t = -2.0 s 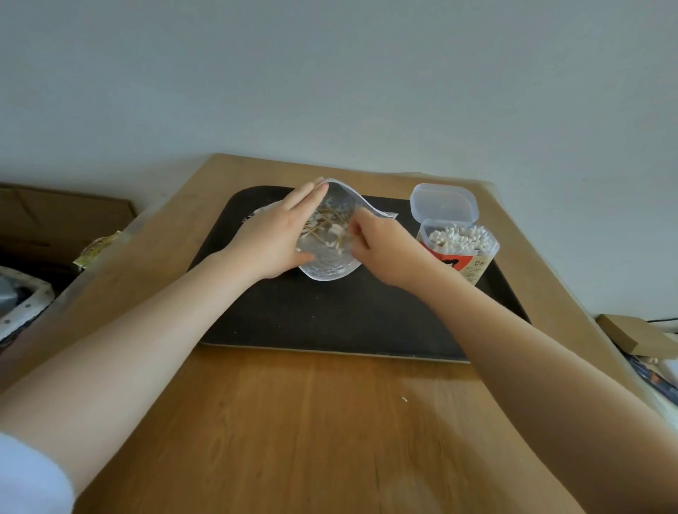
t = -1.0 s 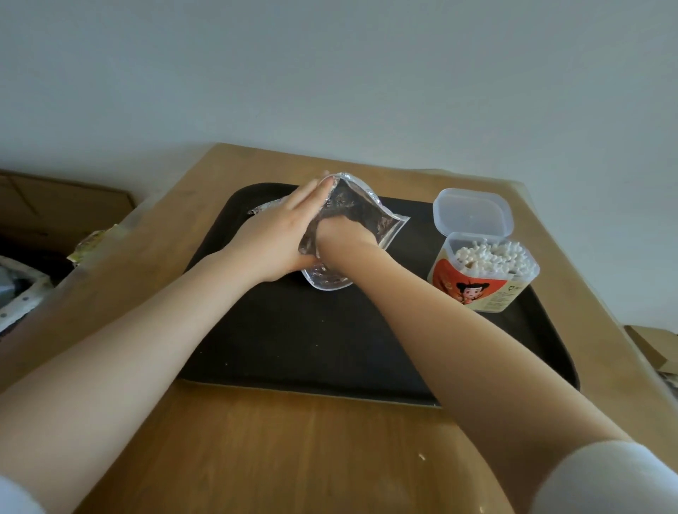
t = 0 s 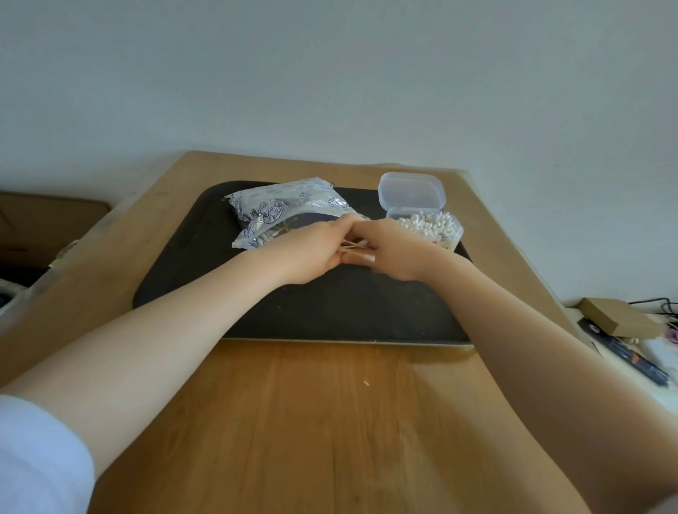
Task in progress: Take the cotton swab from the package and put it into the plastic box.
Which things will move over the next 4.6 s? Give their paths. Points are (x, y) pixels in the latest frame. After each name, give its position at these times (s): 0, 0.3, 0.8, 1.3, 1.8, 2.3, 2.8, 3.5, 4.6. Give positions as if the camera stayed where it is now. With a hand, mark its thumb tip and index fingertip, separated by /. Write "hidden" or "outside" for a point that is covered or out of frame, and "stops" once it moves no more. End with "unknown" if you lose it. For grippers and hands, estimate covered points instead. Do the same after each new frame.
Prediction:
bunch of cotton swabs: (355, 246) (357, 245) (356, 236) (353, 243) (364, 234) (363, 235) (342, 241) (367, 215) (365, 221)
left hand: (349, 253)/(363, 224) (351, 252)/(346, 254) (363, 252)/(368, 232) (372, 240)/(368, 258) (373, 217)/(377, 229) (382, 244)/(381, 260) (365, 222)/(364, 248) (384, 212)/(384, 234) (356, 195)/(360, 211)
right hand: (344, 253)/(344, 248) (340, 251)/(351, 239) (355, 226)/(357, 237) (359, 185)/(366, 195) (393, 204)/(375, 190) (382, 181)/(349, 189) (361, 188)/(354, 159) (393, 157)/(357, 156) (356, 203)/(364, 208)

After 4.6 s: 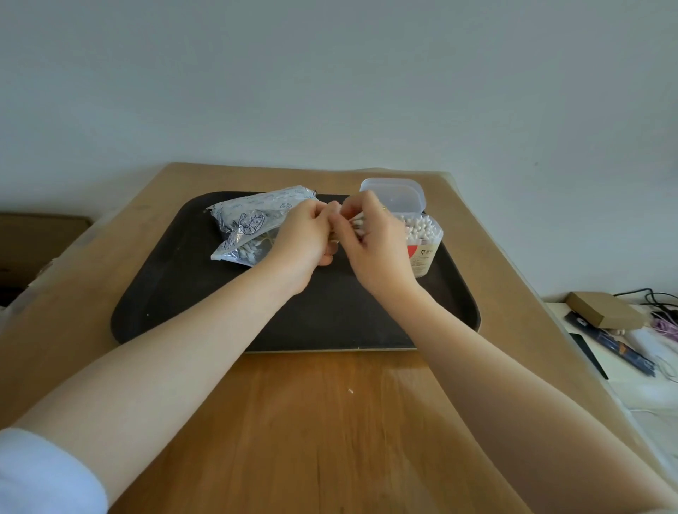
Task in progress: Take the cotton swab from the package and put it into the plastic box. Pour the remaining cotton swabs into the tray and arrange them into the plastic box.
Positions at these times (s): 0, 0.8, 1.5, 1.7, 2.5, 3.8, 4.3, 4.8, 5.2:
silver foil zip bag: (260, 221) (260, 221) (260, 221) (260, 221) (260, 221) (231, 173) (232, 200) (224, 203) (224, 203)
bunch of cotton swabs: (344, 228) (427, 175) (395, 220) (401, 225) hidden hidden hidden hidden hidden
bunch of cotton swabs: hidden hidden hidden hidden hidden (304, 257) (288, 262) (305, 229) (306, 231)
left hand: (334, 203)/(339, 218) (381, 196)/(375, 206) (408, 254)/(376, 227) (406, 255)/(376, 228) (244, 191)/(222, 180) (220, 177)/(185, 167) (219, 193)/(179, 184) (298, 220)/(280, 203) (305, 216)/(325, 225)
right hand: (334, 211)/(342, 216) (428, 169)/(427, 173) (394, 202)/(398, 205) (400, 207)/(400, 211) (317, 187)/(313, 192) (333, 152)/(333, 152) (300, 260)/(295, 254) (299, 223)/(305, 228) (307, 224)/(298, 226)

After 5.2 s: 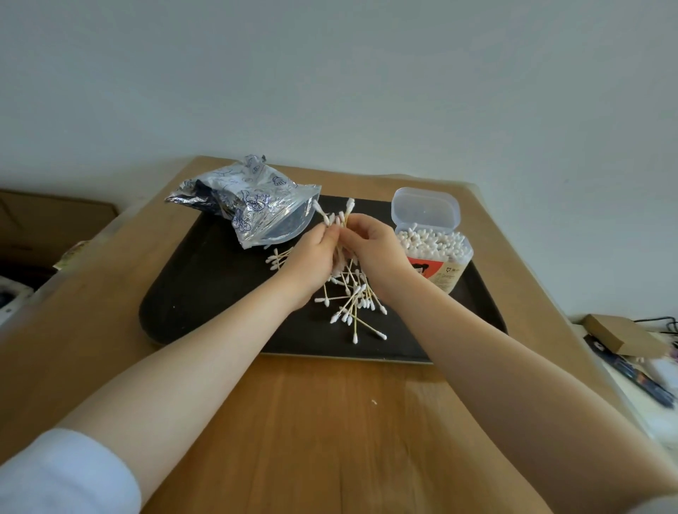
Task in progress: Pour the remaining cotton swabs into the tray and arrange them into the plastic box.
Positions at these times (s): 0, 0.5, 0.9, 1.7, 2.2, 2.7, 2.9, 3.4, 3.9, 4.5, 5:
bunch of cotton swabs: (338, 235) (329, 221) (323, 219) (357, 255) (355, 258) (368, 252) (370, 253) (381, 231) (449, 195) (458, 219) (438, 236)
left hand: (336, 220)/(355, 231) (332, 206)/(349, 222) (324, 188)/(337, 207) (379, 252)/(364, 270) (382, 283)/(388, 252) (349, 218)/(371, 245) (359, 216)/(373, 243) (361, 216)/(373, 228) (418, 191)/(403, 201) (433, 280)/(424, 240) (423, 289)/(410, 248)
right hand: (338, 228)/(328, 230) (366, 218)/(343, 214) (378, 240)/(331, 247) (354, 188)/(330, 200) (338, 236)/(350, 249) (365, 217)/(377, 238) (363, 226)/(375, 239) (369, 231)/(373, 227) (442, 187)/(441, 190) (454, 220)/(457, 218) (435, 230)/(435, 232)

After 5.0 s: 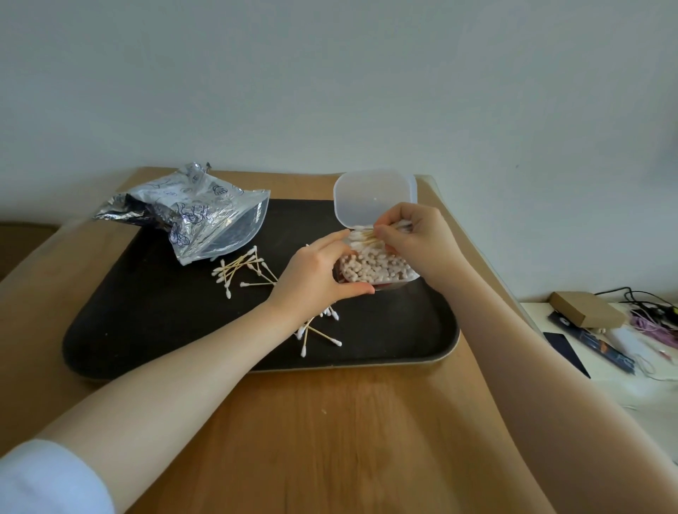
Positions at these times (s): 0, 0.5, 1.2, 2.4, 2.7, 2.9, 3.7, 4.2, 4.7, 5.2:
plastic swab box with hinged lid: (378, 263) (377, 260) (389, 266) stops
bunch of cotton swabs: (316, 326) (316, 326) (316, 326) (311, 321) (319, 323) (319, 318) (309, 307) (346, 272) (333, 249) (323, 232)
bunch of cotton swabs: (240, 269) (240, 269) (240, 269) (273, 299) (289, 311) (287, 310) (291, 314) (306, 323) stops
left hand: (371, 289)/(357, 248) (375, 284)/(349, 240) (375, 276)/(338, 205) (294, 308)/(274, 269) (317, 344)/(285, 277) (294, 319)/(287, 270) (264, 293)/(272, 279) (260, 245)/(274, 247) (292, 239)/(305, 253) (312, 242)/(329, 236)
right hand: (378, 228)/(378, 230) (374, 232)/(373, 229) (343, 238)/(345, 217) (311, 326)/(300, 289) (343, 335)/(317, 293) (339, 329)/(315, 291) (341, 307)/(321, 291) (346, 268)/(365, 279) (329, 243)/(322, 252) (316, 236)/(305, 237)

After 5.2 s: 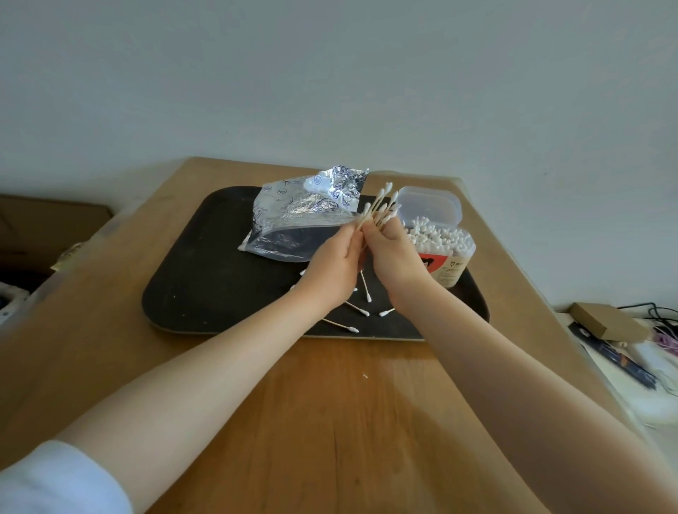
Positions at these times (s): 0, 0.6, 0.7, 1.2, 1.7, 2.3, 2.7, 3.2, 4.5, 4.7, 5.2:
silver foil zip bag: (302, 213) (302, 213) (302, 213) (302, 213) (302, 213) (302, 213) (302, 213) (302, 213) (298, 199) (289, 195) (281, 189)
bunch of cotton swabs: (375, 215) (367, 233) (366, 237) (365, 244) (365, 238) (461, 194) (437, 214) (424, 230) hidden hidden hidden
bunch of cotton swabs: (350, 303) (350, 303) (350, 303) (350, 303) (350, 303) (350, 303) (350, 303) (350, 303) (350, 303) (350, 303) (329, 279)
left hand: (363, 225)/(375, 222) (366, 243)/(364, 268) (368, 249)/(366, 271) (377, 253)/(373, 267) (361, 207)/(375, 228) (446, 255)/(421, 204) (428, 271)/(418, 225) (427, 271)/(403, 224) (311, 245)/(314, 237) (291, 234)/(295, 211) (338, 325)/(325, 247)
right hand: (366, 219)/(354, 220) (387, 192)/(365, 194) (377, 186)/(356, 196) (359, 216)/(363, 229) (369, 216)/(373, 231) (465, 195)/(462, 190) (442, 211)/(438, 208) (433, 223)/(428, 228) (367, 248)/(362, 225) (389, 282)/(359, 274) (375, 276)/(371, 256)

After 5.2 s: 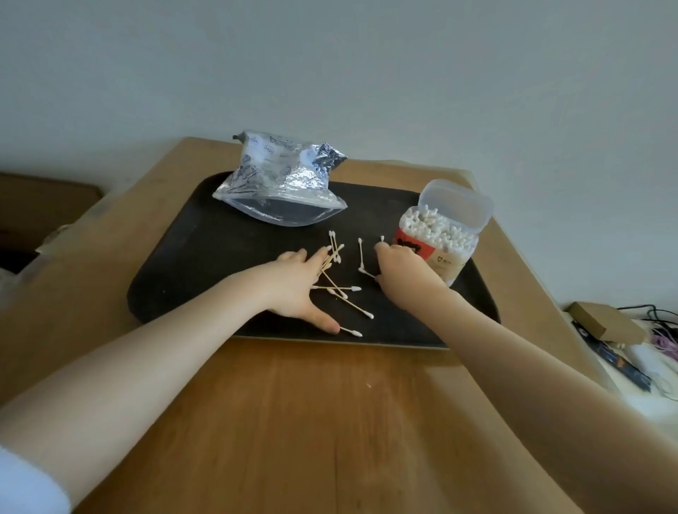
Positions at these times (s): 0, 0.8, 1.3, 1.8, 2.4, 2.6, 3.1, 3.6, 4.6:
bunch of cotton swabs: (332, 278) (343, 263) (357, 267) (369, 276) (354, 241) (348, 233) (339, 219) (328, 215) (362, 221)
left hand: (340, 327)/(327, 242) (333, 267)/(338, 257) (333, 263)/(337, 253) (326, 267)/(333, 257) (351, 215)/(375, 226) (339, 202)/(367, 217) (332, 201)/(357, 210) (316, 191)/(333, 208) (368, 218)/(374, 236)
right hand: (380, 274)/(376, 253) (338, 253)/(341, 239) (368, 277)/(378, 270) (380, 291)/(386, 271) (352, 230)/(361, 244) (347, 227)/(345, 236) (352, 213)/(353, 197) (375, 222)/(365, 224) (378, 166)/(345, 186)

